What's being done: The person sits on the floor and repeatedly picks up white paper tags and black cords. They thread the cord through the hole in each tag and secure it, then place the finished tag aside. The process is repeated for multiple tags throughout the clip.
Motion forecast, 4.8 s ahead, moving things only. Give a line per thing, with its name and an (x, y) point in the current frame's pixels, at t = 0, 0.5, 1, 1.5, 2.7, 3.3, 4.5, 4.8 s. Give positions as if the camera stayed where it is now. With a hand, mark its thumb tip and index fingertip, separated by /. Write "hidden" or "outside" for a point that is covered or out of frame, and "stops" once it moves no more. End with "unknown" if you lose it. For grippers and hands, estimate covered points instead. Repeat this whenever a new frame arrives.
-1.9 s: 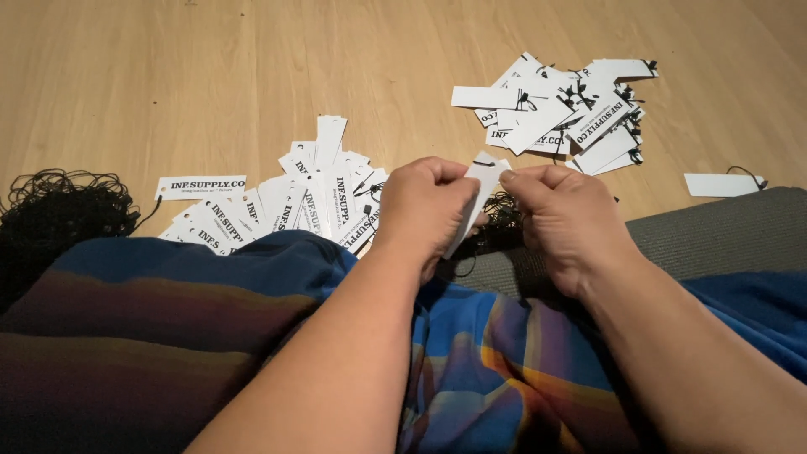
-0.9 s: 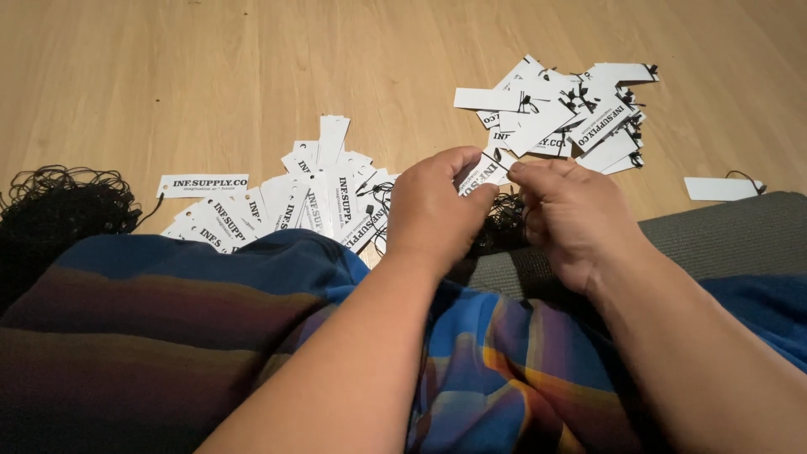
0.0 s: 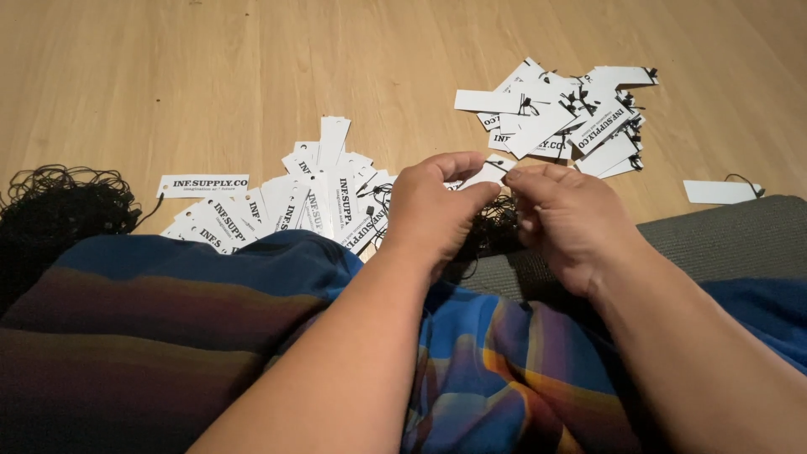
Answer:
white paper tag: (479, 182) (489, 207) (495, 210) (484, 205) (485, 210) (496, 204) (465, 223) (472, 206)
black cord with clasp: (497, 165) (512, 163) (519, 161) (500, 164) (498, 201) (506, 197) (467, 175) (467, 161)
left hand: (500, 192)/(481, 164) (481, 164)/(483, 146) (518, 177)/(505, 187) (498, 183)/(481, 175) (475, 225)/(491, 198) (526, 205)/(489, 201) (452, 164)/(462, 185) (449, 165)/(452, 199)
right hand: (506, 173)/(507, 179) (514, 172)/(515, 181) (504, 172)/(511, 176) (510, 175)/(516, 180) (506, 190)/(509, 190) (508, 179)/(517, 191) (477, 200)/(485, 209) (475, 231)/(488, 248)

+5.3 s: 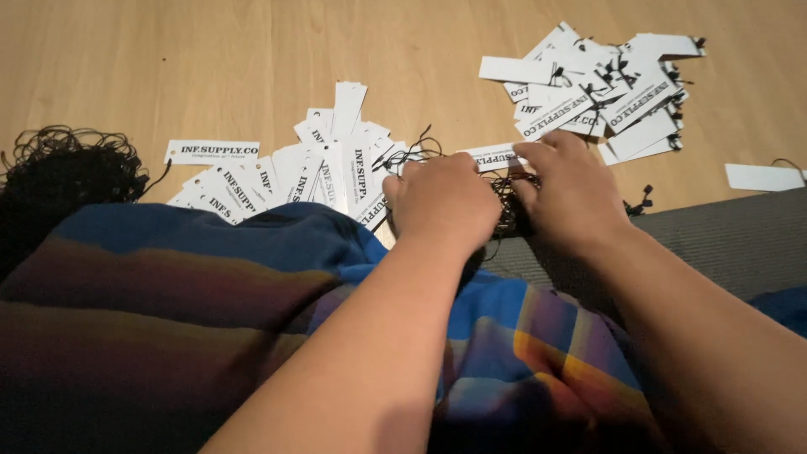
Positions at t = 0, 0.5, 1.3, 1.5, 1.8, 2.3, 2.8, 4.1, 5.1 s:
white paper tag: (494, 156) (497, 174) (509, 150) (490, 139) (484, 129) (444, 127) (447, 126) (505, 148) (482, 148)
black cord with clasp: hidden hidden hidden hidden (514, 161) (505, 148) (607, 88) (560, 100) (513, 109)
left hand: (482, 185)/(468, 180) (469, 181)/(464, 183) (514, 179)/(510, 165) (515, 169)/(503, 183) (520, 164)/(491, 167) (445, 156)/(446, 171) (456, 158)/(451, 172) (490, 123)/(500, 174) (478, 103)/(483, 175)
right hand: (520, 183)/(516, 150) (491, 208)/(499, 211) (503, 189)/(506, 193) (513, 163)/(507, 160) (515, 165)/(507, 159) (544, 151)/(540, 158) (605, 80)/(611, 102) (565, 101)/(569, 108) (522, 109)/(527, 117)

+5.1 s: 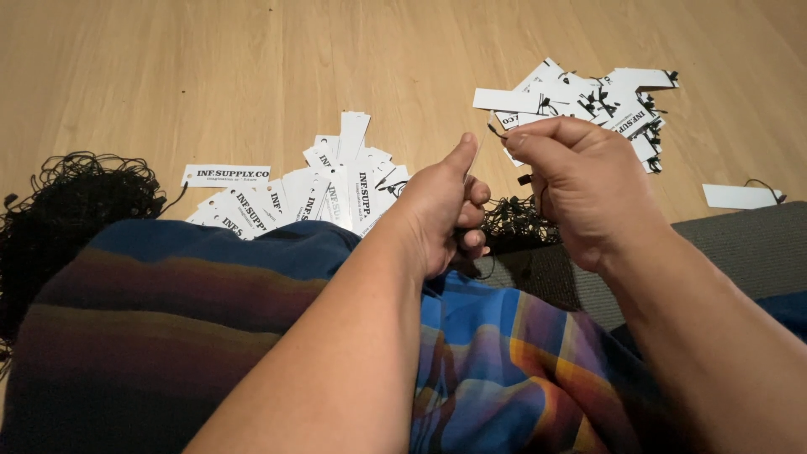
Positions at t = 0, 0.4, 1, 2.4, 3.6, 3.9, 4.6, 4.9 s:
white paper tag: (472, 170) (490, 169) (483, 181) (466, 233) (471, 221) stops
black cord with clasp: (501, 136) (499, 148) (521, 161) hidden (491, 184) (487, 183) (493, 190) (491, 197)
left hand: (469, 131)/(475, 195) (477, 144)/(465, 208) (468, 179)/(461, 193) (493, 178)/(485, 193) (483, 188)/(484, 186) (482, 189)/(487, 187) (493, 181)/(494, 203) (487, 187)/(485, 208)
right hand: (509, 136)/(513, 143) (519, 143)/(541, 162) (551, 131)/(538, 142) (480, 202)/(477, 208) (502, 196)/(496, 196) (499, 196)/(494, 197) stops

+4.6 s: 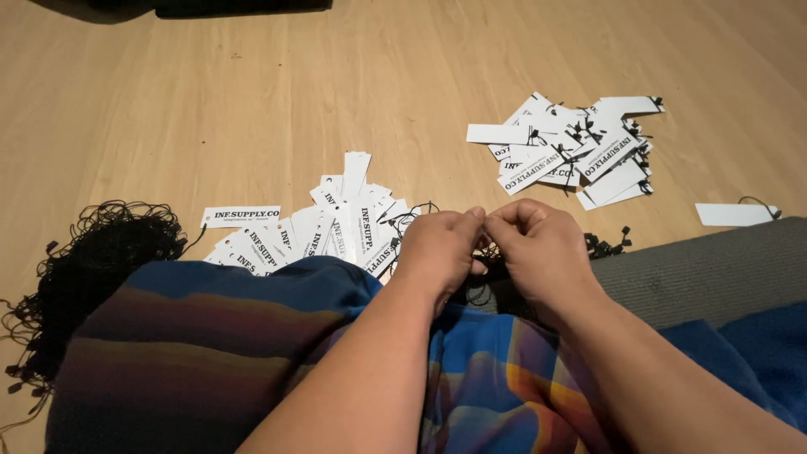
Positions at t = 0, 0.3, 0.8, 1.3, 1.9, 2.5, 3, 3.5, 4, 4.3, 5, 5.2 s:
white paper tag: (465, 251) (466, 252) (467, 252) (467, 256) (463, 274) (464, 251) (466, 267) (465, 260) (461, 246) (450, 224) (580, 138) (580, 138)
black cord with clasp: (484, 221) (483, 227) (476, 223) (480, 220) (477, 217) (473, 215) (477, 216) (481, 216) (447, 195) (429, 182) (593, 131) (593, 131)
left hand: (482, 213)/(487, 233) (478, 218)/(478, 237) (477, 208)/(470, 225) (474, 210)/(479, 217) (483, 204)/(493, 231) (464, 198)/(470, 226) (477, 200)/(493, 220) (479, 213)/(486, 218) (470, 195)/(482, 218) (421, 181)/(442, 186) (473, 245)/(465, 235) (489, 250)/(494, 227)
right hand: (487, 225)/(484, 228) (486, 229)/(487, 231) (484, 228)/(484, 232) (487, 226)/(483, 225) (472, 225)/(471, 226) (478, 224)/(477, 223) (467, 221)/(466, 222) (495, 221)/(497, 223) (472, 205)/(472, 196) (478, 255)/(483, 266) (528, 259)/(527, 254) (506, 242)/(505, 238)

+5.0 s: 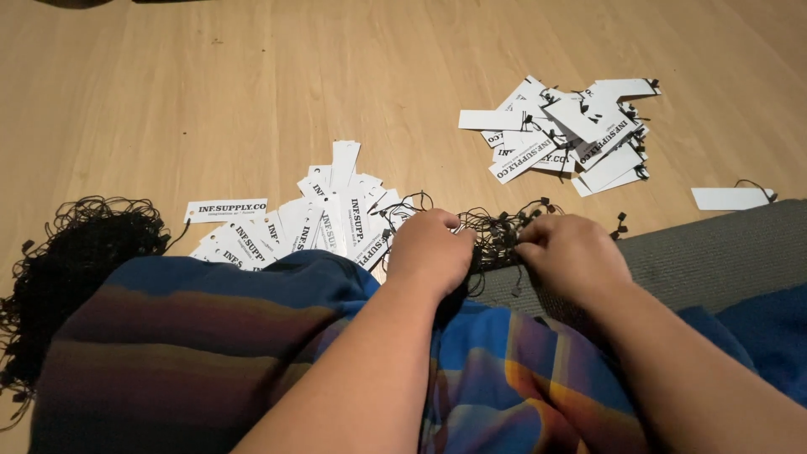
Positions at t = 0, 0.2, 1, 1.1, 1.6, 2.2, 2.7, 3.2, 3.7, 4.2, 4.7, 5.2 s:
white paper tag: hidden hidden hidden hidden hidden hidden (371, 199) (478, 210) (482, 217) (455, 219) (479, 196) (467, 247)
black cord with clasp: hidden (493, 229) (507, 257) (523, 231) (520, 209) (510, 211) (506, 214) (499, 201) (490, 204) (481, 206) (493, 193) (488, 207)
left hand: (466, 235)/(457, 224) (482, 239)/(487, 215) (376, 195)/(389, 190) (375, 210)/(374, 207) (357, 233)/(345, 217) (345, 230)/(339, 218) (357, 221)/(362, 213) (483, 205)/(478, 195) (473, 216)/(470, 206) (445, 220)/(449, 216) (485, 187)/(483, 197) (479, 196)/(486, 199)
right hand: (522, 248)/(521, 242) (499, 231)/(498, 226) (512, 250)/(520, 265) (523, 234)/(546, 257) (524, 187)/(529, 209) (508, 208)/(511, 211) (505, 206)/(503, 216) (501, 200)/(494, 202) (488, 212)/(492, 215) (554, 163)/(548, 167) (494, 195)/(493, 205) (491, 202)/(489, 202)

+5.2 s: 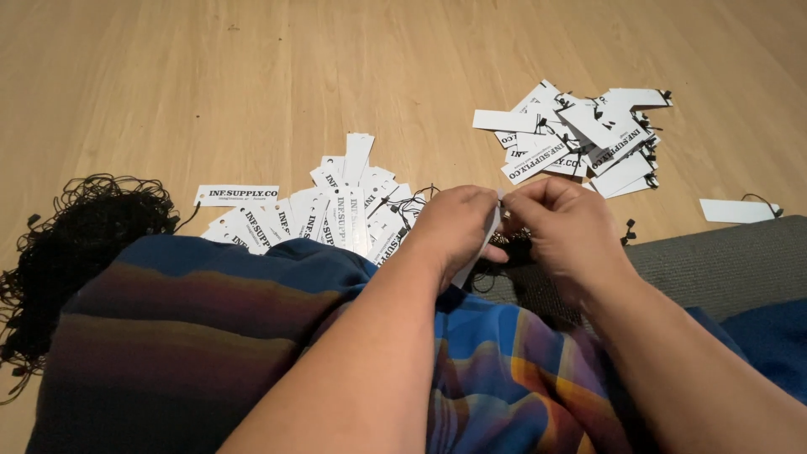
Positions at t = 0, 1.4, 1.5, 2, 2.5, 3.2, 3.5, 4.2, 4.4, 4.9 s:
white paper tag: (478, 245) hidden hidden hidden (483, 228) (484, 226) (484, 225) (476, 245) (474, 251) (480, 223)
black cord with clasp: (502, 206) hidden hidden (496, 216) (495, 186) stops
left hand: (493, 194)/(499, 199) (511, 191)/(516, 218) (502, 199)/(507, 226) (491, 204)/(498, 204) (491, 195)/(489, 174) (519, 184)/(514, 189) (492, 183)/(496, 184) (499, 169)/(512, 197) (495, 180)/(507, 201) (481, 172)/(487, 182)
right hand: (505, 201)/(503, 201) (495, 209)/(495, 213) (488, 207)/(489, 217) (502, 219)/(497, 223) (508, 195)/(508, 201) (503, 187)/(498, 188) (501, 194)/(498, 194) (501, 186)/(495, 186) (497, 193)/(495, 195) (504, 194)/(501, 197)

